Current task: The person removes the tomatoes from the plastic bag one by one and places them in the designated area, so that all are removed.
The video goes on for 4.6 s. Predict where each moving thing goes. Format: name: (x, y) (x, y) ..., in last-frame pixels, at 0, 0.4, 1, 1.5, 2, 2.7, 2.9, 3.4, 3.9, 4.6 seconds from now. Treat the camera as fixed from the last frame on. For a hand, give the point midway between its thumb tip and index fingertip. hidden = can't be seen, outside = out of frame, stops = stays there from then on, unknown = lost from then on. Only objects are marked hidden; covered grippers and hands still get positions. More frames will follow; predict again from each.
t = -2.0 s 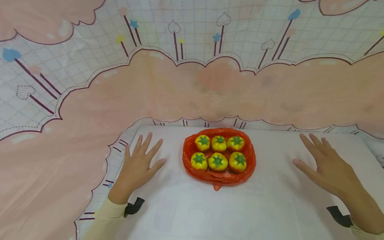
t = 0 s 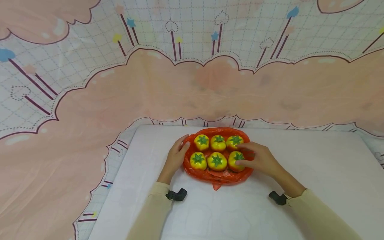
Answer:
yellow-red tomato with green stem: (236, 161) (236, 161) (237, 161) (238, 160) (241, 159) (244, 157) (245, 157) (247, 154) (252, 153) (259, 151)
right hand: (231, 155) (229, 157) (229, 160) (230, 160) (232, 158) (235, 156) (235, 155) (238, 152) (243, 151) (251, 149)

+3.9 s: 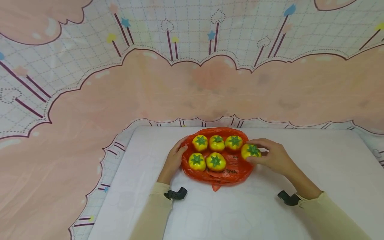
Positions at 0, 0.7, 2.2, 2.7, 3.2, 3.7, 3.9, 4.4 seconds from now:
yellow-red tomato with green stem: (251, 153) (258, 151) (267, 144) (266, 143) stops
right hand: (242, 151) (250, 149) (259, 139) (258, 137) (256, 138) stops

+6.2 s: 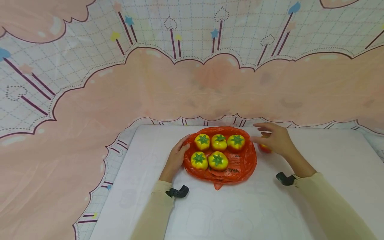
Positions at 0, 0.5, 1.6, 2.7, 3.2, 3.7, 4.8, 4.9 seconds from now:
yellow-red tomato with green stem: (236, 143) (236, 143) (236, 142) (236, 143) (237, 143) (239, 142) (245, 140) (246, 140)
right hand: (248, 132) (237, 134) (228, 140) (229, 142) (229, 141) (231, 141) (237, 139) (238, 139)

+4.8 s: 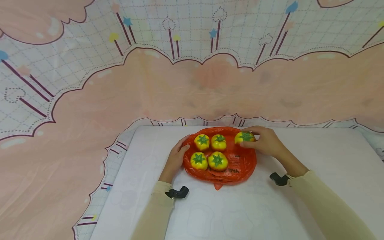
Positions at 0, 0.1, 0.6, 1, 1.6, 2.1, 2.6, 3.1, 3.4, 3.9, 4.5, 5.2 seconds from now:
yellow-red tomato with green stem: (244, 139) (245, 139) (249, 138) (252, 137) (260, 136) (264, 136) (270, 137) (276, 137) (280, 138) (286, 139) (291, 141) (291, 142)
right hand: (236, 138) (237, 138) (241, 136) (245, 135) (251, 134) (256, 134) (262, 133) (268, 134) (272, 134) (278, 135) (284, 136) (285, 137)

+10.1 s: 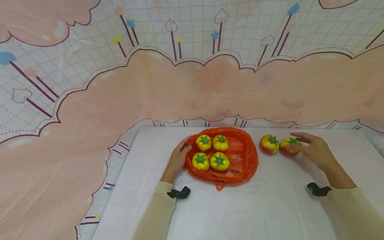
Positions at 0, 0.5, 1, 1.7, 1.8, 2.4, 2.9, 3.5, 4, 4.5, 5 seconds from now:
right hand: (284, 139) (285, 136) (283, 133) (267, 131) (265, 131) (253, 130) (243, 131) (231, 133) (224, 135) (218, 136) (216, 138)

